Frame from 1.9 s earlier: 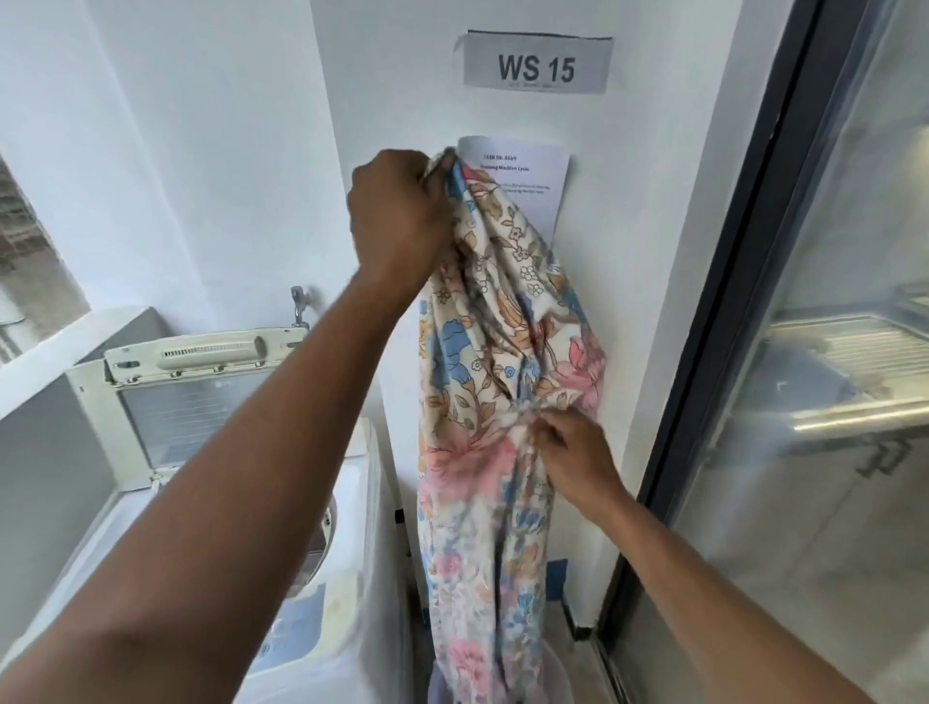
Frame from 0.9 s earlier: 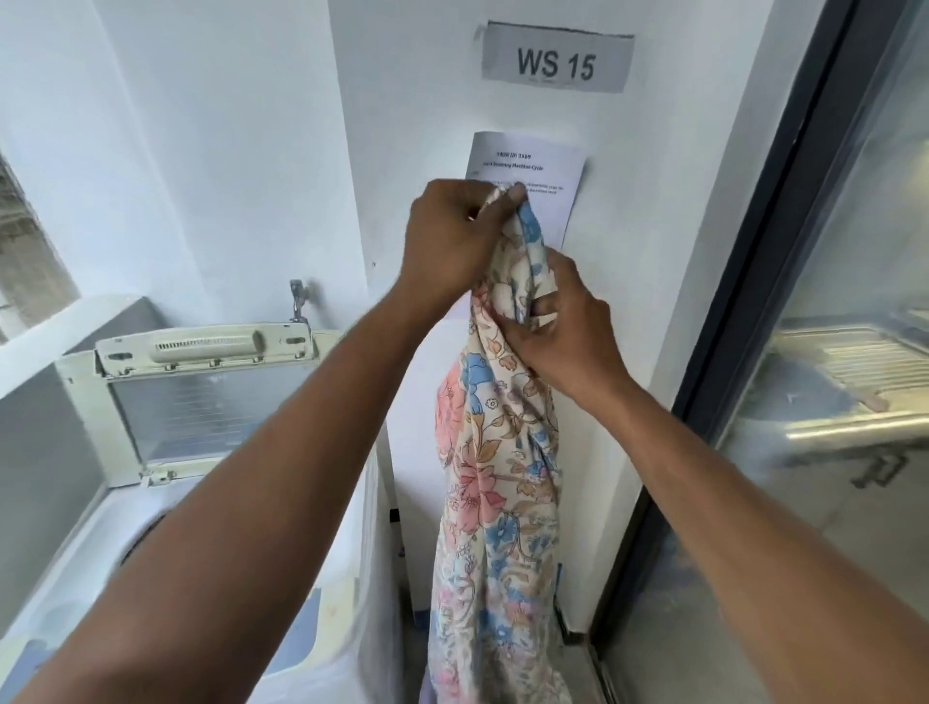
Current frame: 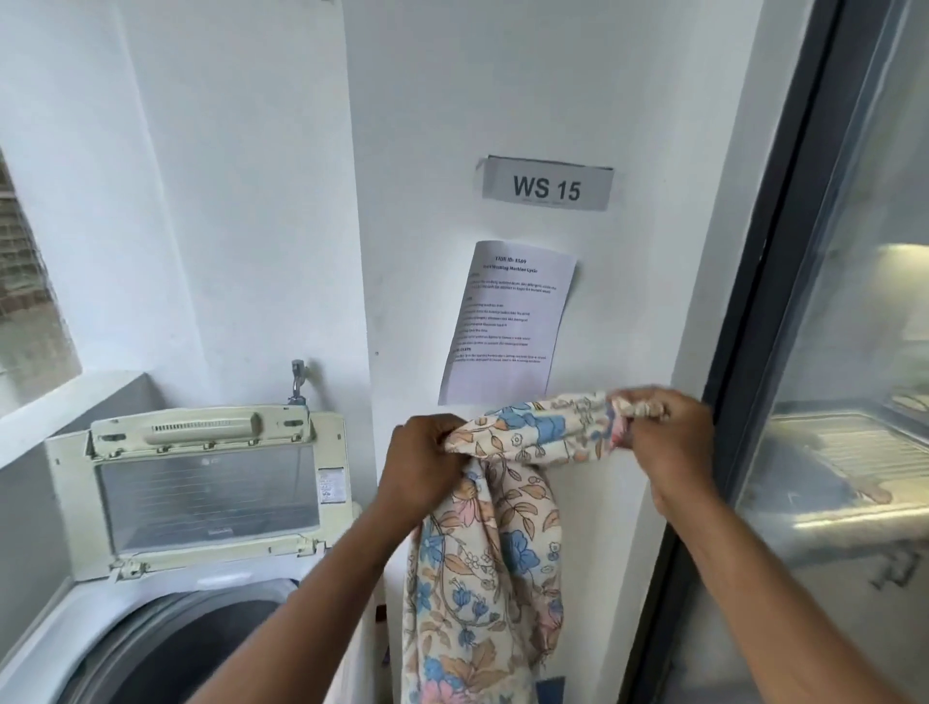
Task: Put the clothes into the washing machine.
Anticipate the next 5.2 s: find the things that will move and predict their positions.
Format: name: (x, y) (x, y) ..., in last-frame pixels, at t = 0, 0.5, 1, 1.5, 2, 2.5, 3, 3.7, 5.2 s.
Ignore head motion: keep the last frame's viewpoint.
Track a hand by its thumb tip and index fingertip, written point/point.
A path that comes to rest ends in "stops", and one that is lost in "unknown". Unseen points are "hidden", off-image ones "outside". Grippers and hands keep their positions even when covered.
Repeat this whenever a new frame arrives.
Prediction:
floral bedsheet: (486, 537) (484, 542) (510, 507) (493, 565) (485, 605) (516, 520) (487, 519) (485, 542) (496, 511)
left hand: (454, 460)/(476, 452) (510, 314)/(518, 319) (539, 449)/(480, 362) (462, 375)/(479, 350) (551, 349)/(573, 307) (498, 463)/(480, 410) (476, 376)/(497, 345) (540, 404)/(546, 330) (538, 369)/(542, 308)
right hand: (629, 436)/(607, 401) (472, 419)/(535, 325) (521, 329)/(555, 304) (556, 421)/(599, 328) (477, 454)/(492, 473) (537, 358)/(551, 365) (535, 439)/(640, 444) (532, 415)/(556, 394) (492, 459)/(553, 417)

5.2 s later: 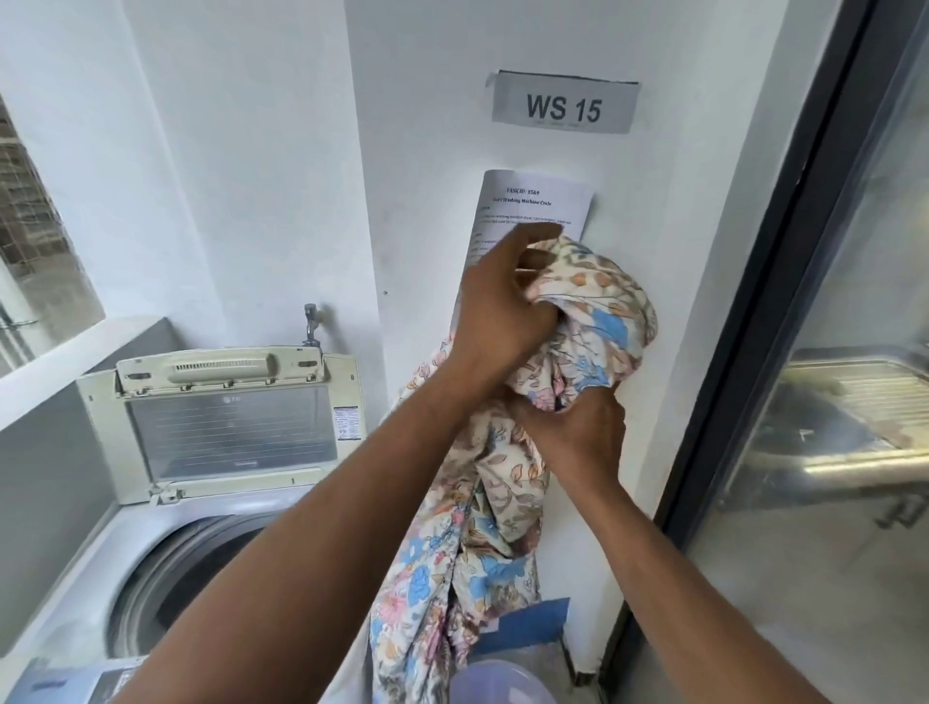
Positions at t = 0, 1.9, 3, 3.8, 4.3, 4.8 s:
floral bedsheet: (501, 443) (541, 453) (536, 426) (385, 458) (170, 486) (143, 519)
left hand: (545, 301)/(551, 237) (524, 391)/(552, 359) (432, 460)/(454, 457) (344, 448)/(335, 445) (172, 499)/(192, 483) (160, 545)/(171, 525)
right hand: (498, 394)/(561, 354) (521, 454)/(586, 394) (617, 443)/(587, 422) (485, 456)/(457, 452) (267, 466)/(299, 466) (222, 513)/(242, 502)

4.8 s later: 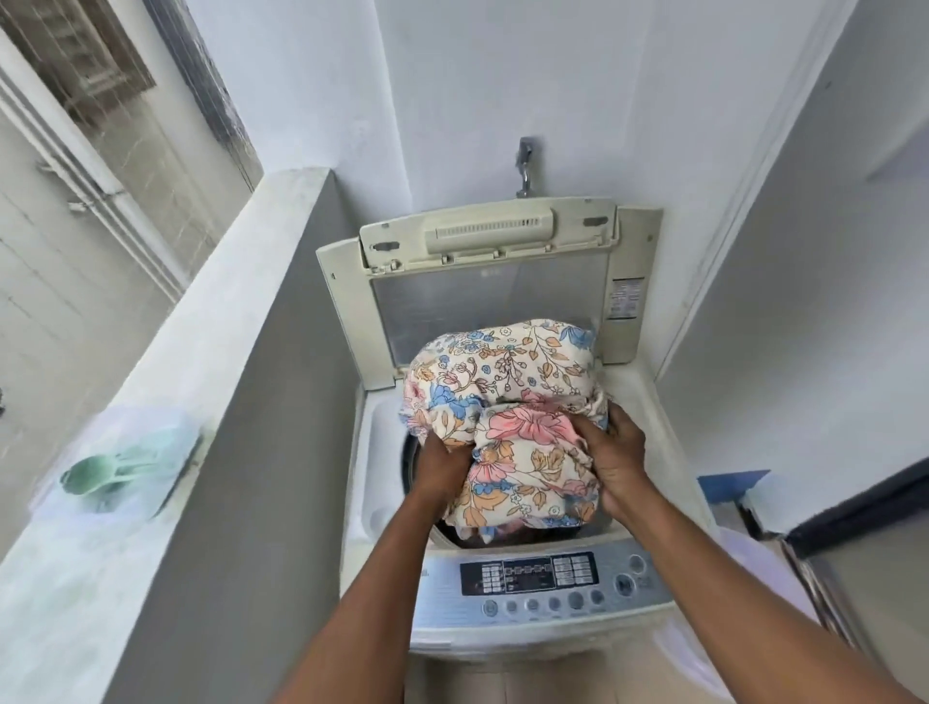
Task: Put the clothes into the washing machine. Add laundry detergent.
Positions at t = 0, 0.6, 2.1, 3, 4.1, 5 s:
floral bedsheet: (508, 428) (490, 456) (505, 504) stops
left hand: (478, 444)/(467, 420) (462, 483)/(469, 467) (485, 456)/(466, 421) (486, 387)/(469, 383) (490, 399)/(492, 402) (494, 422)/(494, 423)
right hand: (565, 416)/(576, 402) (545, 450)/(549, 445) (529, 430)/(529, 416) (520, 389)/(535, 378) (502, 394)/(506, 395) (507, 413)/(510, 412)

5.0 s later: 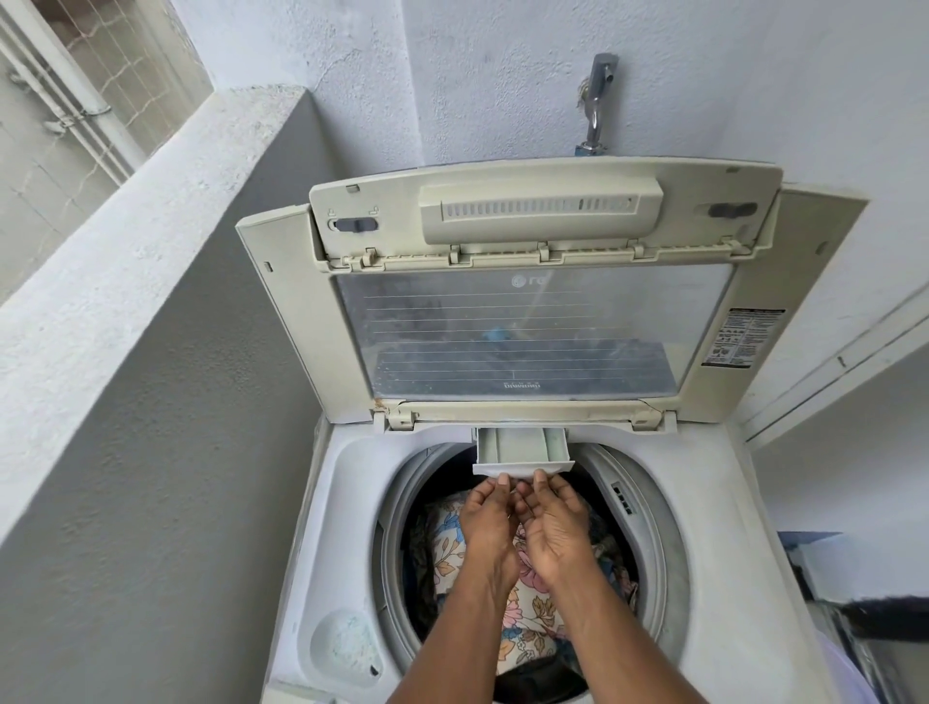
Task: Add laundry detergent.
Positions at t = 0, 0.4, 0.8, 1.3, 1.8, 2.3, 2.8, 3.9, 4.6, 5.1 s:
left hand: (510, 482)/(510, 483) (496, 499)/(496, 496) (411, 519)/(418, 510) outside outside outside outside outside outside outside
right hand: (530, 476)/(533, 473) (528, 485)/(537, 483) (498, 489)/(519, 476) outside/(10, 493) outside outside outside outside outside outside

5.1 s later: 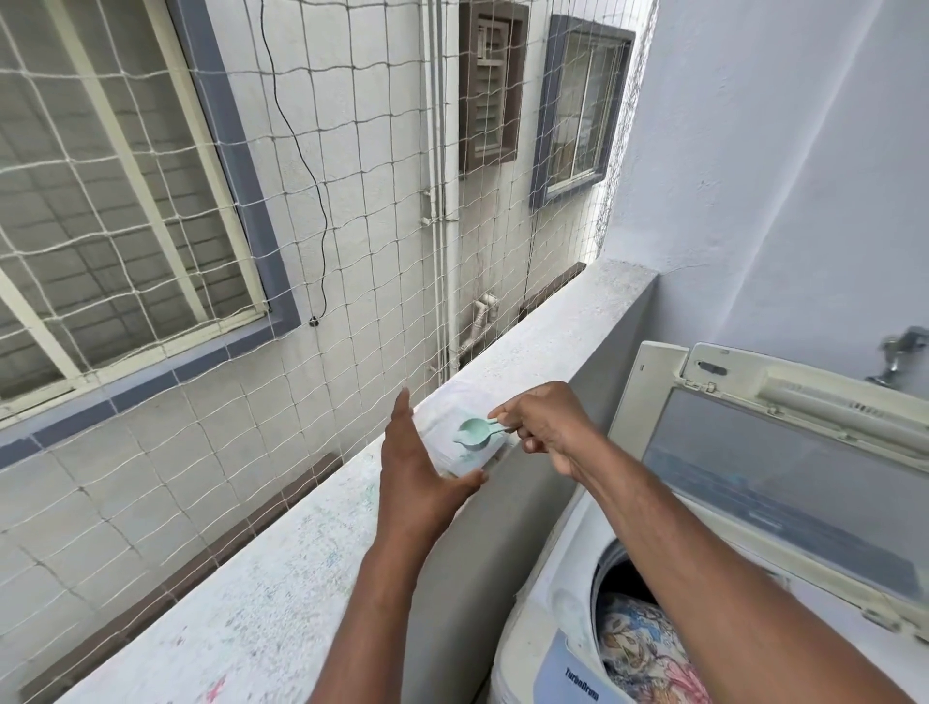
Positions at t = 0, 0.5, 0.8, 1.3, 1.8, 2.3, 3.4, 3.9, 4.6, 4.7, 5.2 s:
green detergent scoop: (479, 431) (496, 420) (544, 402) (681, 419) (770, 504) (758, 555) (754, 563) (749, 556) (758, 550) (758, 544) (733, 468)
left hand: (493, 472)/(406, 388) (507, 435)/(439, 373) (563, 411)/(495, 359) (668, 420)/(609, 389) (721, 500)/(693, 492) (718, 543)/(713, 548) (707, 601)/(690, 551) (719, 596)/(693, 548) (716, 573)/(695, 537) (714, 557)/(694, 527) (681, 473)/(663, 446)
right hand: (509, 427)/(494, 421) (524, 417)/(516, 410) (571, 404)/(566, 396) (707, 430)/(700, 419) (797, 521)/(792, 511) (781, 575)/(780, 566) (765, 580)/(763, 565) (757, 591)/(750, 571) (774, 577)/(779, 573) (774, 569)/(779, 567) (752, 487)/(758, 485)

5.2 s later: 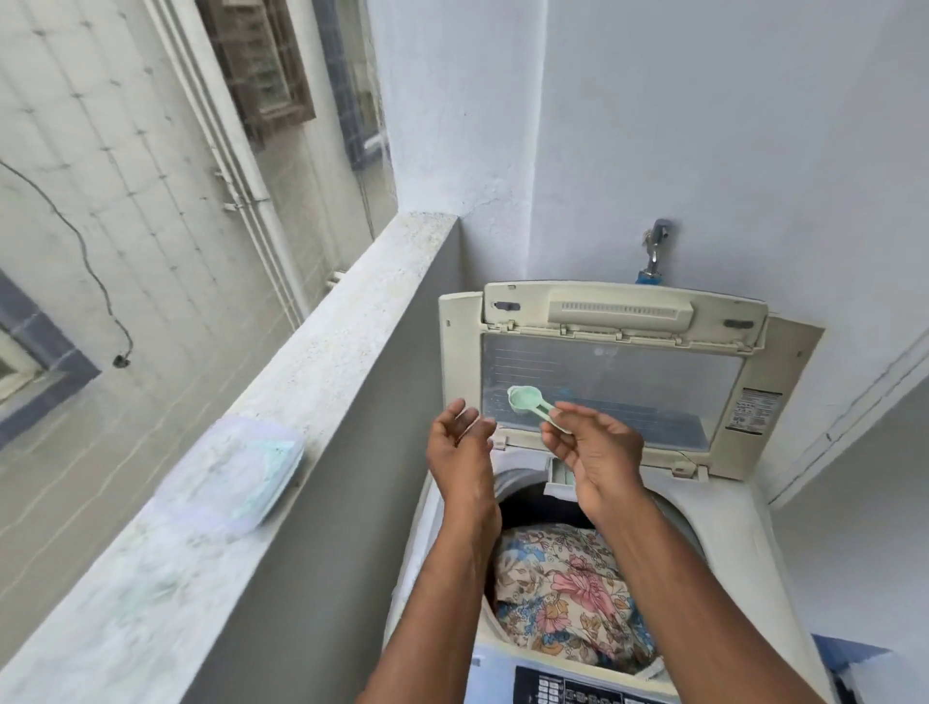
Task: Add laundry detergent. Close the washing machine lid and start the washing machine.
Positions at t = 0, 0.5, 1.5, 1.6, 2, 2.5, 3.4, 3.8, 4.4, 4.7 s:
white detergent drawer: (563, 480) (563, 480) (563, 480) (563, 480) (563, 480) (563, 480) (563, 480) (563, 480) (584, 476) (583, 474)
green detergent scoop: (531, 402) (356, 381) (242, 469) (241, 470) (248, 466) (248, 466) (248, 466) hidden hidden hidden
left hand: (489, 424)/(467, 404) (314, 408)/(238, 372) (270, 506)/(131, 474) (272, 506)/(129, 475) (251, 484)/(138, 449) (434, 450)/(384, 375) (562, 516)/(540, 451) (569, 515)/(537, 464) (574, 492)/(547, 474) (569, 493)/(551, 477)
right hand: (549, 416)/(555, 411) (379, 392)/(385, 383) (263, 467)/(274, 458) (260, 465)/(276, 455) (291, 437)/(319, 420) (444, 420)/(477, 381) (591, 498)/(621, 451) (592, 515)/(623, 469) (581, 502)/(622, 477) (587, 498)/(614, 476)

